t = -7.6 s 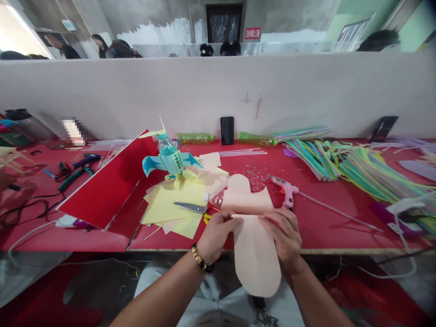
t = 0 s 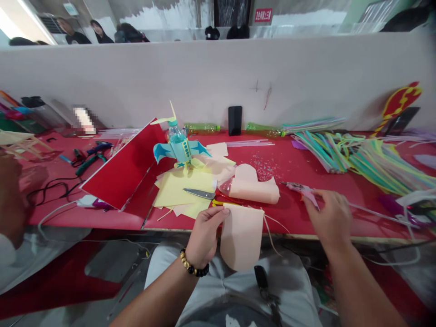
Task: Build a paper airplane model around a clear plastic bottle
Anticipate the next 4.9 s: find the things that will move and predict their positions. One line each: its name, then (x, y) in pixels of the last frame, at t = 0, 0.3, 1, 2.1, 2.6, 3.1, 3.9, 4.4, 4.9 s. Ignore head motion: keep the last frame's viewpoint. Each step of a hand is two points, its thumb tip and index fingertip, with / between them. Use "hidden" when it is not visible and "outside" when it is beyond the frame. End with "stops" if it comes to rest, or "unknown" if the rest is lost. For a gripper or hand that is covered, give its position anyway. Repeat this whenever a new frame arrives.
peach paper wing: (242, 237) (251, 246) (259, 254) (299, 254) (265, 247) (260, 241) stops
plastic bottle wrapped in peach paper: (251, 189) (251, 189) (251, 189) (253, 196) stops
left hand: (230, 209)/(230, 212) (238, 212)/(237, 214) (244, 214)/(244, 220) (233, 207)/(233, 187) (237, 212)/(235, 190) (236, 209)/(235, 190) stops
right hand: (304, 199)/(308, 195) (281, 224)/(280, 219) (284, 232)/(282, 231) (287, 215)/(288, 217) (274, 212)/(272, 213) (273, 210)/(270, 213) stops

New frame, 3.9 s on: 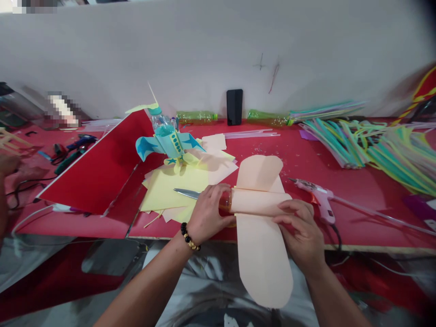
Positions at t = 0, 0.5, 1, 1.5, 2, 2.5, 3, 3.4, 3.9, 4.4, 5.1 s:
peach paper wing: (264, 260) (263, 259) (262, 258) (261, 257) (261, 257) (259, 254) (261, 253) (260, 253) stops
right hand: (277, 219)/(274, 222) (278, 219)/(274, 223) (276, 219)/(273, 222) (276, 219)/(273, 223) (276, 219)/(272, 222) (275, 218)/(271, 221) (275, 218)/(271, 220) (273, 217)/(273, 204) (274, 214)/(271, 199) (274, 215)/(271, 199) (272, 215)/(271, 194)

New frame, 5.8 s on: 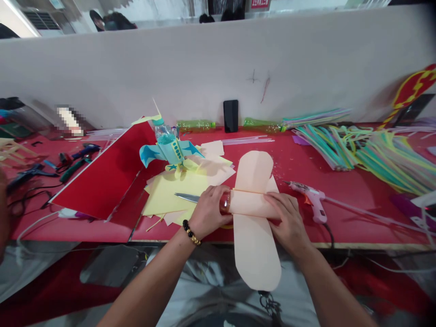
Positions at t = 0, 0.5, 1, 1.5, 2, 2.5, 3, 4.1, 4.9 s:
peach paper wing: (256, 252) (255, 252) (254, 251) (250, 249) (250, 250) (253, 243) (237, 236) (217, 179) (214, 178)
plastic bottle wrapped in peach paper: (252, 203) (253, 204) (253, 204) (253, 205) (253, 205) (254, 204) (254, 200) (246, 193) (243, 192)
left hand: (231, 215)/(231, 194) (231, 213)/(231, 195) (230, 212)/(231, 195) (231, 212)/(232, 194) (228, 213)/(232, 194) (232, 207)/(235, 188) (232, 193)/(245, 177) (224, 202)/(220, 196) (233, 189)/(233, 192)
right hand: (266, 214)/(265, 198) (267, 215)/(264, 198) (266, 214)/(264, 198) (270, 218)/(266, 197) (268, 217)/(265, 198) (269, 222)/(272, 196) (268, 206)/(271, 188) (262, 201)/(260, 201) (253, 196)/(252, 185)

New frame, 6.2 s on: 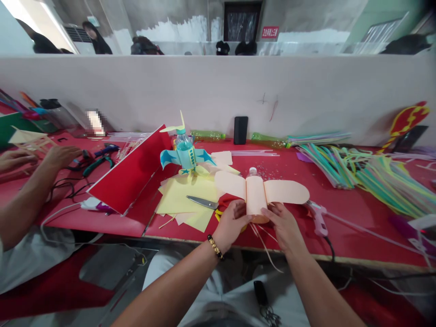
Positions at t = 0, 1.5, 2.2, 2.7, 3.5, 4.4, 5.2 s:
yellow paper tail piece: hidden hidden hidden hidden (203, 175) (204, 171) (244, 261)
left hand: (254, 217)/(248, 205) (255, 222)/(252, 204) (254, 225)/(253, 207) (253, 228)/(253, 209) (192, 178)/(187, 176) (203, 179)/(205, 172) (237, 274)/(242, 274)
right hand: (262, 208)/(265, 202) (264, 207)/(266, 201) (266, 208)/(269, 199) (264, 214)/(268, 202) (270, 222)/(276, 211) (274, 222)/(280, 211) (253, 248)/(246, 241)

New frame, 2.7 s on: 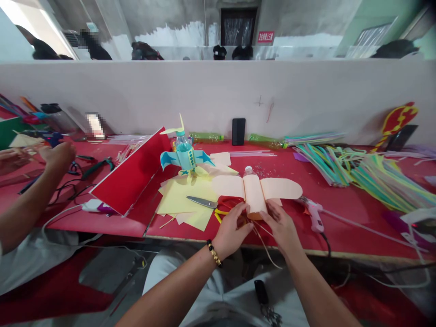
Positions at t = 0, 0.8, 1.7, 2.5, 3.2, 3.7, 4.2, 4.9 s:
yellow paper tail piece: hidden (203, 175) (203, 172) (242, 256) (244, 268) (230, 251) (225, 218) (217, 211)
left hand: (251, 225)/(251, 207) (192, 178)/(187, 177) (203, 179)/(205, 172) (236, 267)/(241, 267) (239, 270)/(243, 263) (224, 253)/(227, 252) (218, 220)/(222, 218) (216, 211)/(216, 210)
right hand: (262, 211)/(266, 200) (268, 219)/(274, 209) (272, 219)/(277, 209) (251, 243)/(245, 237) (246, 259)/(241, 252) (260, 223)/(263, 208) (259, 206)/(254, 198) (216, 149)/(213, 146)

